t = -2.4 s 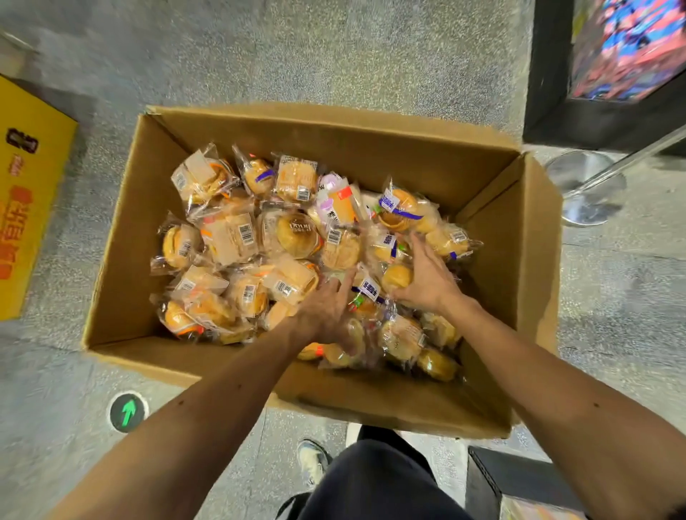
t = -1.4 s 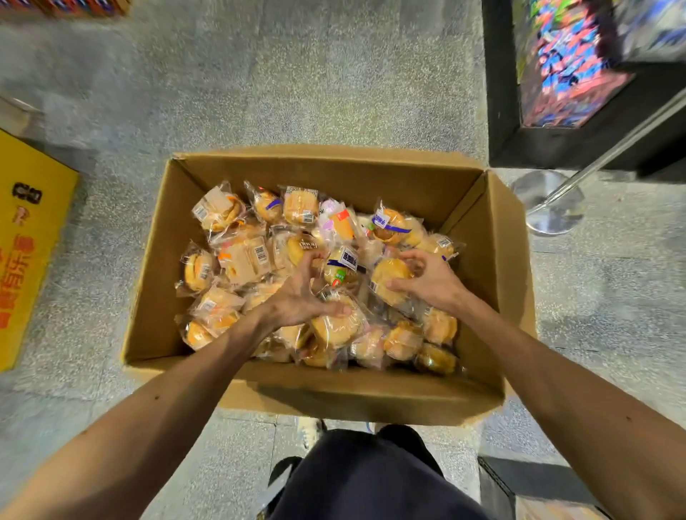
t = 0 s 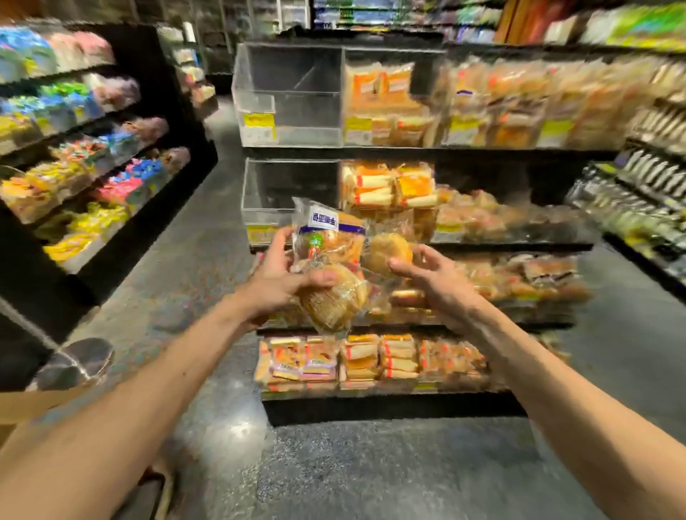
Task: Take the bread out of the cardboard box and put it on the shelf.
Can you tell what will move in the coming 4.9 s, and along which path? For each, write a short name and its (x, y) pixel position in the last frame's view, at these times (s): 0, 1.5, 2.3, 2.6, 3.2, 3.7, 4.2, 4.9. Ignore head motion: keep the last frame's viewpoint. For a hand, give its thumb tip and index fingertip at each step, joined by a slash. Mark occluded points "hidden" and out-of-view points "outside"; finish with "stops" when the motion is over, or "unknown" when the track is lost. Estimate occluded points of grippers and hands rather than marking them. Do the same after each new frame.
blue-striped bread packet: (386, 253) (611, 170) (541, 212) (538, 218) (561, 202) stops
blue-striped bread packet: (330, 236) (589, 150) (554, 155) (556, 154) (584, 148) (589, 176) (563, 213) (566, 214)
blue-striped bread packet: (334, 297) (584, 178) (558, 181) (556, 180) (585, 174) (588, 175) (569, 179) (597, 161)
left hand: (336, 290)/(310, 233) (591, 170)/(548, 165) (563, 174)/(518, 169) (561, 172)/(523, 172) (593, 165)/(547, 167) (597, 168)/(552, 162) (567, 177)/(546, 169) (599, 169)/(599, 151)
right hand: (388, 265)/(391, 255) (604, 178)/(609, 174) (533, 218)/(532, 218) (533, 221)/(528, 223) (554, 171)/(548, 189) (583, 183)/(583, 182) (561, 223)/(565, 221) (592, 154)/(583, 181)

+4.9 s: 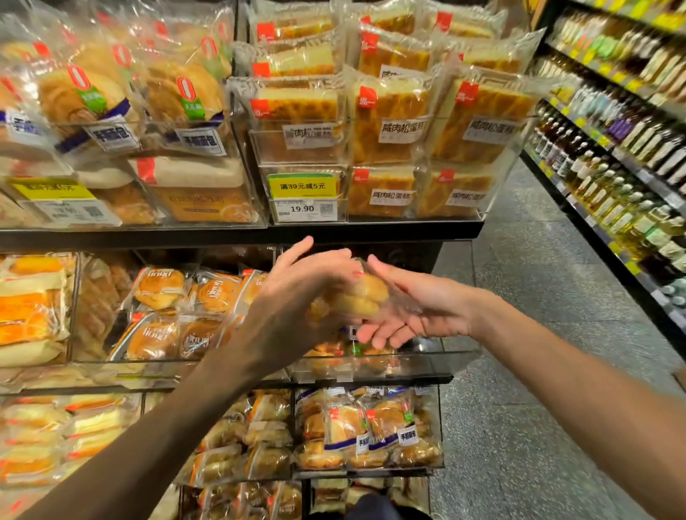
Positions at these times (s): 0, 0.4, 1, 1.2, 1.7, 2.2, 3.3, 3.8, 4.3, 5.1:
blue-striped bread packet: (354, 298) (386, 287) (416, 302) (414, 322) (414, 337) (423, 344) stops
left hand: (359, 318)/(355, 276) (363, 297)/(342, 257) (408, 304)/(388, 289) (413, 326)/(399, 310) (405, 333)/(394, 320) (382, 312)/(370, 307) unknown
right hand: (366, 262)/(352, 320) (399, 290)/(403, 278) (418, 303)/(429, 267) (421, 334)/(423, 306) (427, 324)/(425, 323) (385, 304)/(390, 289) unknown

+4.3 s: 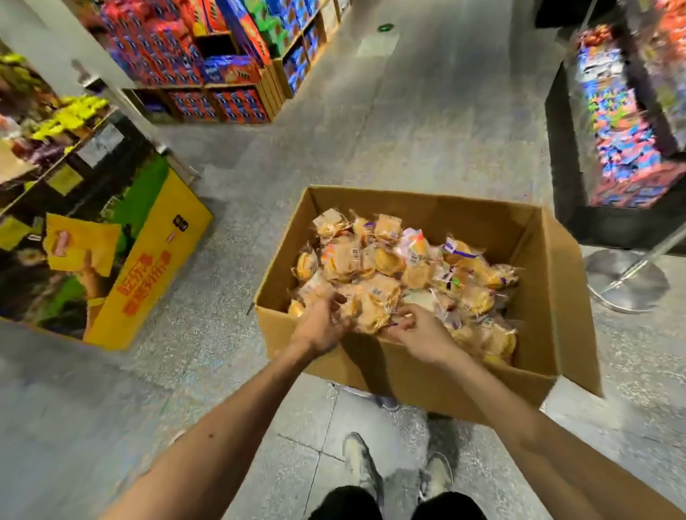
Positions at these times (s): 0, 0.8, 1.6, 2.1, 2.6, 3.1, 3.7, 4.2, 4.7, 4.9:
orange-striped bun packet: (381, 292) (372, 284) (361, 294) (440, 320) hidden hidden hidden hidden hidden hidden
orange-striped bun packet: hidden hidden (317, 310) (368, 289) outside hidden hidden hidden hidden hidden
orange-striped bun packet: hidden (333, 307) (329, 299) (381, 256) hidden hidden hidden hidden hidden hidden
left hand: (356, 322)/(345, 304) (332, 316)/(330, 284) (328, 302)/(327, 289) (381, 259)/(376, 255) unknown
right hand: (387, 329)/(393, 314) (365, 272)/(401, 298) (357, 298)/(387, 295) (430, 319)/(463, 315) unknown

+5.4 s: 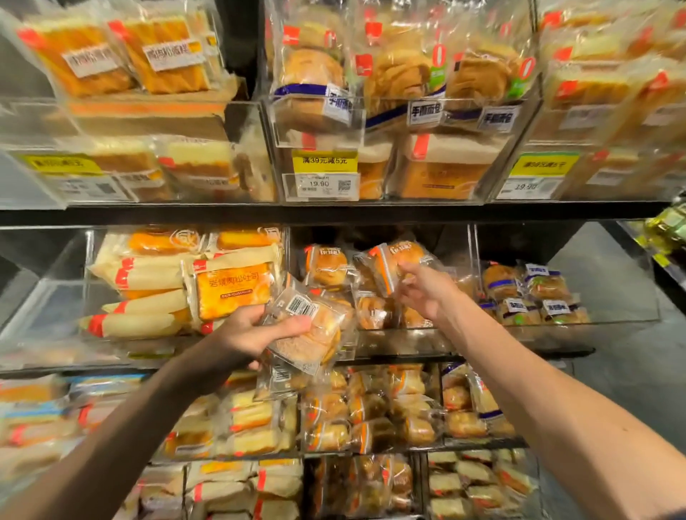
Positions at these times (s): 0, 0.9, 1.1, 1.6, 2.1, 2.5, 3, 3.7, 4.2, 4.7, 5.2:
orange-striped bun packet: (399, 265) (377, 250) stops
orange-striped bun packet: (287, 373) (346, 323) (361, 319) (404, 299) (403, 281) (413, 257) stops
orange-striped bun packet: (311, 327) (341, 268) (362, 269) (352, 294) (314, 277) (323, 288) (322, 286) (344, 282) (350, 289) (343, 277) (328, 255)
left hand: (319, 321)/(309, 329) (347, 253)/(331, 261) (357, 259)/(356, 260) (357, 296)/(338, 275) (316, 274)/(310, 268) (322, 285)/(321, 277) (320, 286)/(319, 277) (351, 292)/(341, 271) (336, 310)/(334, 247) (337, 302)/(310, 263) (312, 277)/(304, 244)
right hand: (395, 269)/(396, 271) (369, 255)/(376, 295) (383, 258)/(384, 313) (429, 296)/(408, 278) (419, 288)/(415, 272) (416, 266)/(417, 268) (414, 270)/(415, 271) (404, 254)/(394, 267) (381, 289)/(373, 275) (361, 285)/(372, 273) (331, 261)/(348, 251)

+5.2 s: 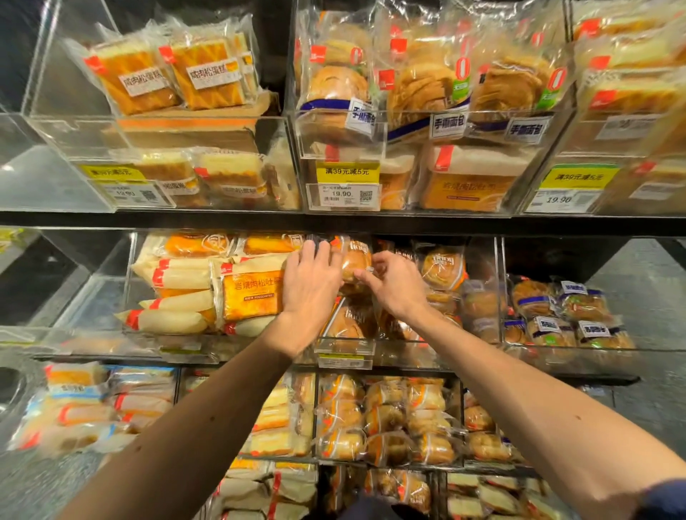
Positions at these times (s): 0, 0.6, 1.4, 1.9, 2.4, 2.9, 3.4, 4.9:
left hand: (335, 283)/(329, 250) (335, 272)/(326, 250) outside unknown
right hand: (354, 269)/(372, 260) (352, 274)/(370, 269) outside outside outside outside outside outside

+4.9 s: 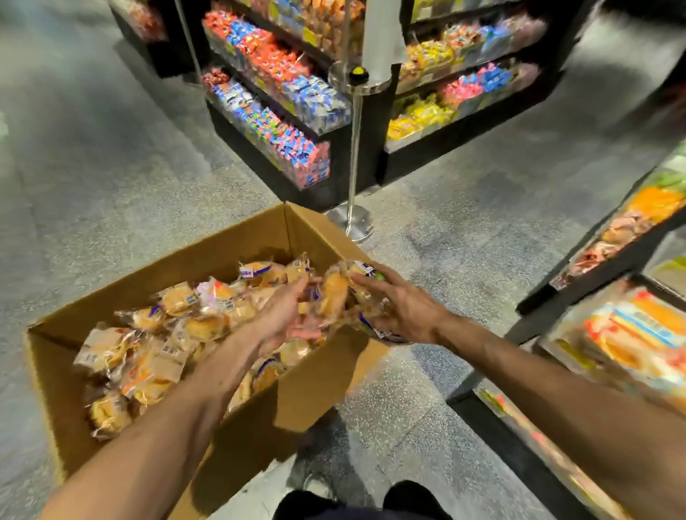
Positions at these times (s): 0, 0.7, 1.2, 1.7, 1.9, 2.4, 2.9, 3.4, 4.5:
blue-striped bread packet: (327, 298) outside outside outside hidden outside outside outside outside
pair of blue-striped bread packets: (370, 298) outside outside hidden hidden hidden hidden outside outside
left hand: (306, 274)/(324, 283) outside outside outside outside outside outside outside outside
right hand: (371, 323)/(352, 268) outside outside unknown

